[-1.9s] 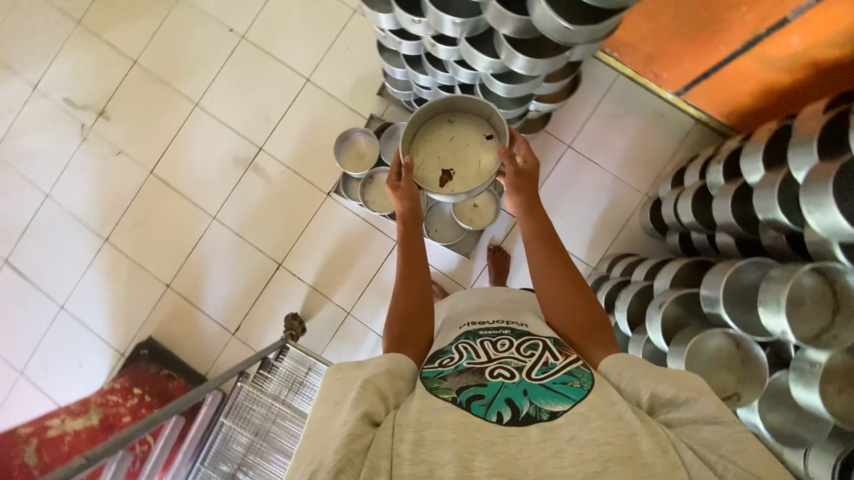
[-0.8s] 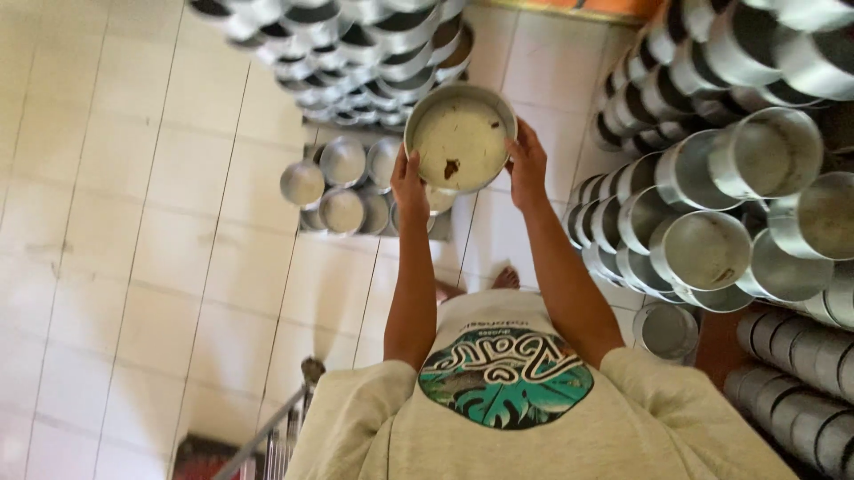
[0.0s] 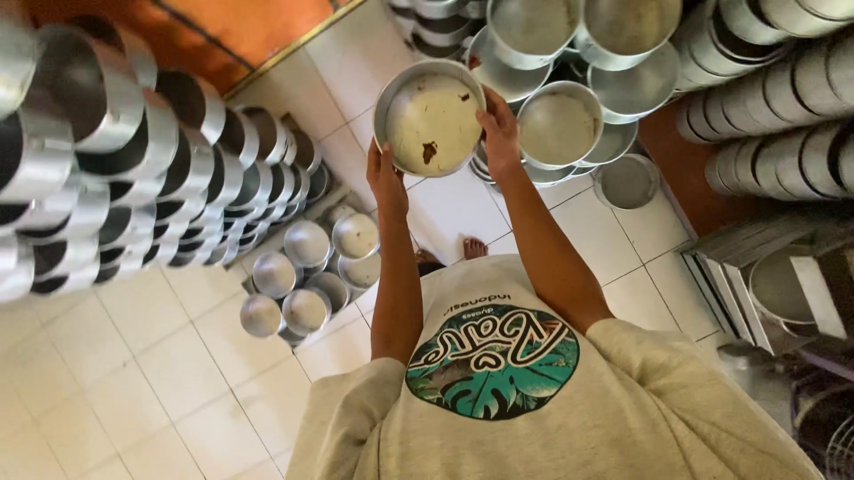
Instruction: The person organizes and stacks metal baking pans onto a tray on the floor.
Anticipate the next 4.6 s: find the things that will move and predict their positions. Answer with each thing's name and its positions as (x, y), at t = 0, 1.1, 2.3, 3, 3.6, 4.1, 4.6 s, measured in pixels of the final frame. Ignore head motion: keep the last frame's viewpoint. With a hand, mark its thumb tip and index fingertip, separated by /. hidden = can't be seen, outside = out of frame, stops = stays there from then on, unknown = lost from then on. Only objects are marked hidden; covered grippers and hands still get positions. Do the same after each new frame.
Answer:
round metal pan with large brown scraps: (430, 119) (567, 110) (609, 86) (621, 75) (628, 71) (621, 53) (621, 53)
left hand: (385, 148)/(382, 133) (533, 86)/(525, 76) (608, 47)/(595, 36) (621, 32)/(604, 23) (630, 27)/(608, 21) (613, 23)/(583, 22) (593, 33)/(573, 33)
right hand: (478, 111)/(480, 88) (626, 104)/(638, 88) (687, 69)/(697, 51) (701, 50)/(711, 33) (709, 41)/(717, 26) (729, 46)/(724, 48) (717, 85)/(717, 79)

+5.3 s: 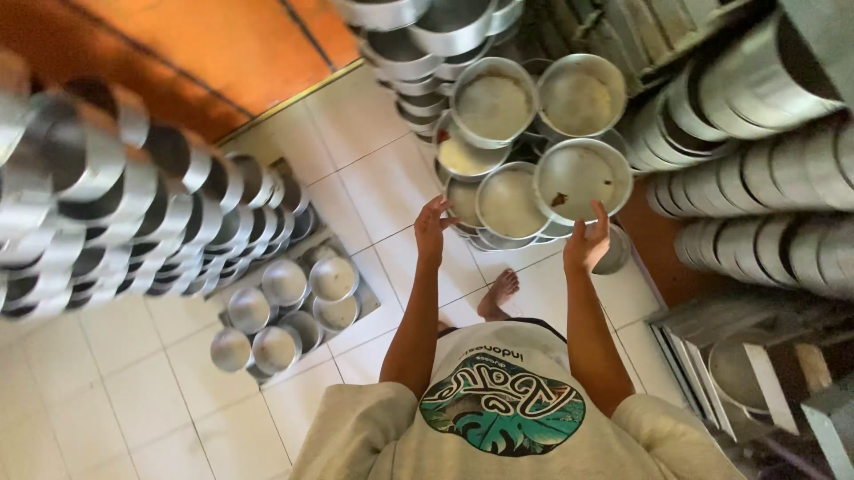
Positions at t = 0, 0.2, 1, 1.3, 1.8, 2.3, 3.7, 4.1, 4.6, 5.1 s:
left hand: (436, 204)/(444, 196) (392, 232)/(398, 224) (264, 336)/(270, 327) (245, 354)/(248, 345) (222, 359)/(227, 351) (233, 351)/(237, 344) (290, 319)/(294, 315) (293, 309)/(291, 308) (293, 307)/(282, 307) (293, 309)/(283, 309)
right hand: (583, 221)/(595, 201) (527, 222)/(534, 201) (364, 272)/(358, 263) (325, 269)/(321, 266) (275, 259)/(272, 260) (271, 255)/(268, 256) (319, 271)/(318, 270) (320, 264)/(324, 256) (311, 270)/(317, 260) (309, 279)/(309, 271)

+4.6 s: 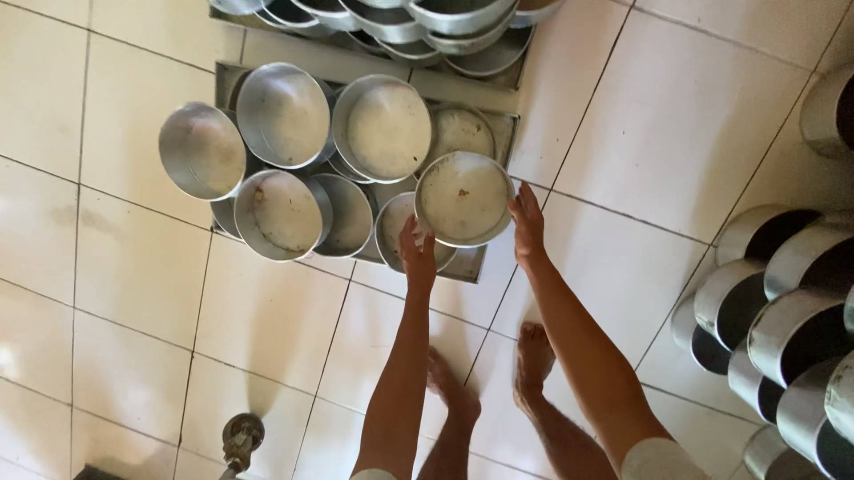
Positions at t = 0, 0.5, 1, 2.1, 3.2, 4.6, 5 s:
round metal pan with a small central brown spot: (464, 199) (465, 210) (476, 240) outside hidden hidden hidden
left hand: (432, 233)/(414, 214) (434, 241)/(413, 221) (443, 282)/(421, 254) outside unknown
right hand: (513, 199)/(525, 182) (505, 217)/(509, 196) (528, 257)/(532, 233) unknown

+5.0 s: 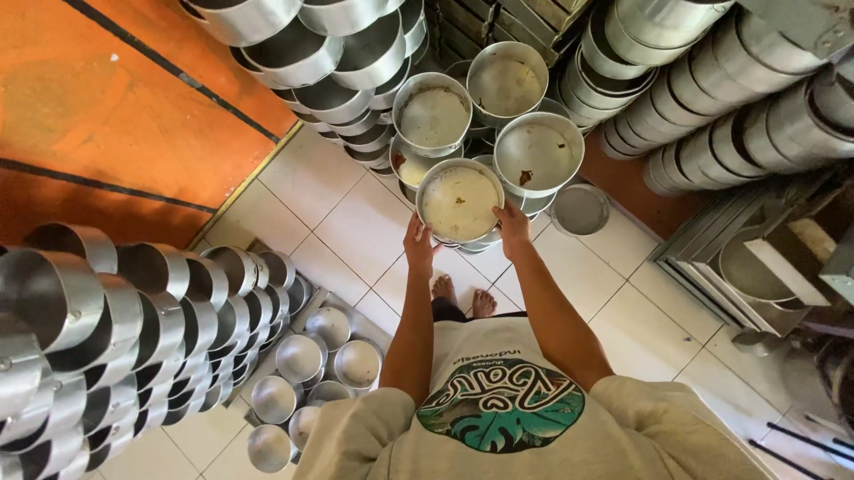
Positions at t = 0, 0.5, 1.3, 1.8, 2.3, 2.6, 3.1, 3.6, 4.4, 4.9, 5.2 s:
round metal pan with a small central brown spot: (460, 201) (431, 196) (430, 193) (424, 198) stops
left hand: (430, 225)/(418, 209) (400, 214)/(391, 200) (398, 208)/(394, 195) (384, 190)/(374, 183) (413, 172)/(400, 140) (407, 155)/(405, 141) (406, 144)/(403, 140) (407, 140)/(405, 135) (381, 177)/(365, 159) (387, 202)/(365, 179) (381, 218)/(359, 197)
right hand: (496, 207)/(498, 197) (464, 203)/(467, 197) (463, 204)/(465, 199) (468, 212)/(472, 213) (463, 167)/(477, 142) (465, 136)/(464, 102) (467, 121)/(462, 107) (464, 124)/(460, 108) (471, 155)/(471, 142) (460, 197)/(460, 185) (463, 209)/(462, 199)

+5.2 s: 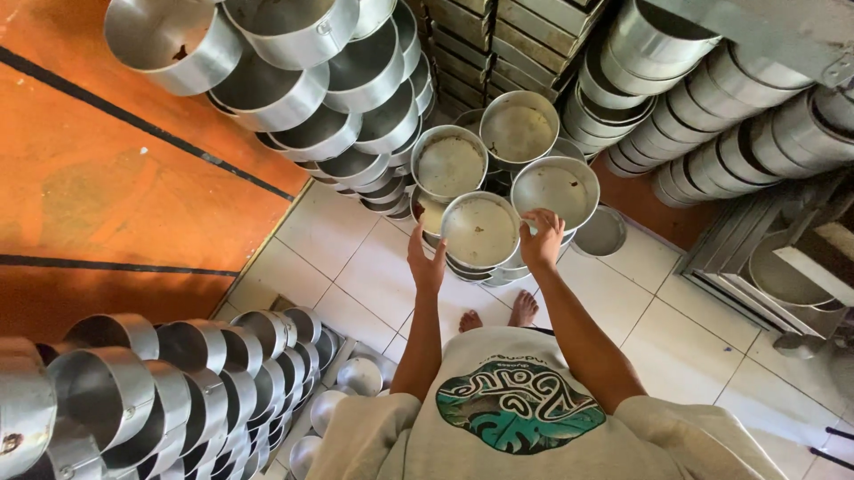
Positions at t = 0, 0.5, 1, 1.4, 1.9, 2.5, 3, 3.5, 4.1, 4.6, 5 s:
left hand: (445, 241)/(422, 221) (445, 273)/(419, 258) (422, 312)/(397, 305) (407, 367)/(389, 367) (395, 448)/(384, 451) outside outside outside outside outside (351, 461)/(352, 457)
right hand: (524, 226)/(524, 216) (513, 237)/(512, 229) (470, 259)/(470, 245) (444, 296)/(441, 282) (417, 358)/(411, 347) (373, 434)/(366, 425) (354, 447)/(348, 439) (330, 454)/(328, 446) (351, 463)/(351, 460) (364, 433)/(366, 435) (351, 399)/(350, 397)

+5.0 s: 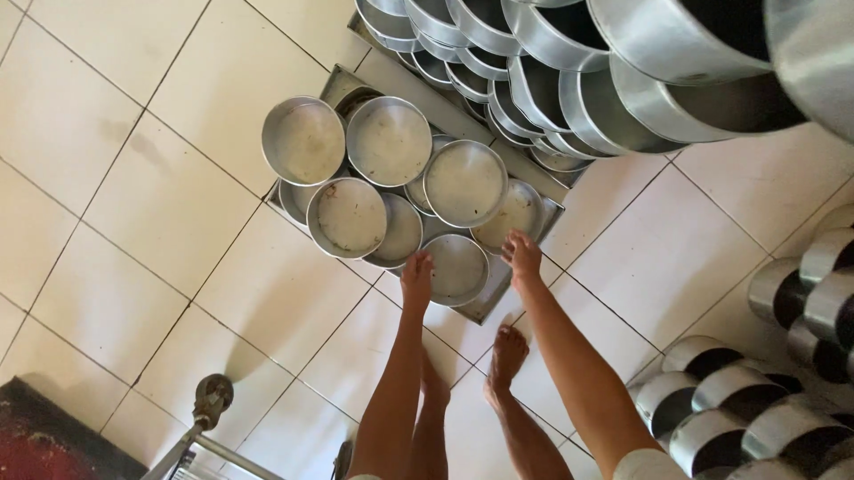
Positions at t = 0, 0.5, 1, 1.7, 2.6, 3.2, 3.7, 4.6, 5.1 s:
round metal pan with pale yellow residue: (464, 183) (464, 183) (480, 188) (478, 210) (514, 271) (561, 330) (622, 369) (737, 445) outside
left hand: (429, 258)/(431, 254) (444, 217)/(428, 199) (451, 214)/(443, 203) (449, 237)/(443, 233) (480, 316)/(465, 317) (531, 450)/(457, 378) outside/(500, 429) outside outside
right hand: (513, 237)/(511, 230) (513, 199)/(519, 190) (506, 209)/(515, 193) (514, 227)/(521, 207) (578, 307)/(590, 289) (703, 446)/(739, 372) outside outside outside

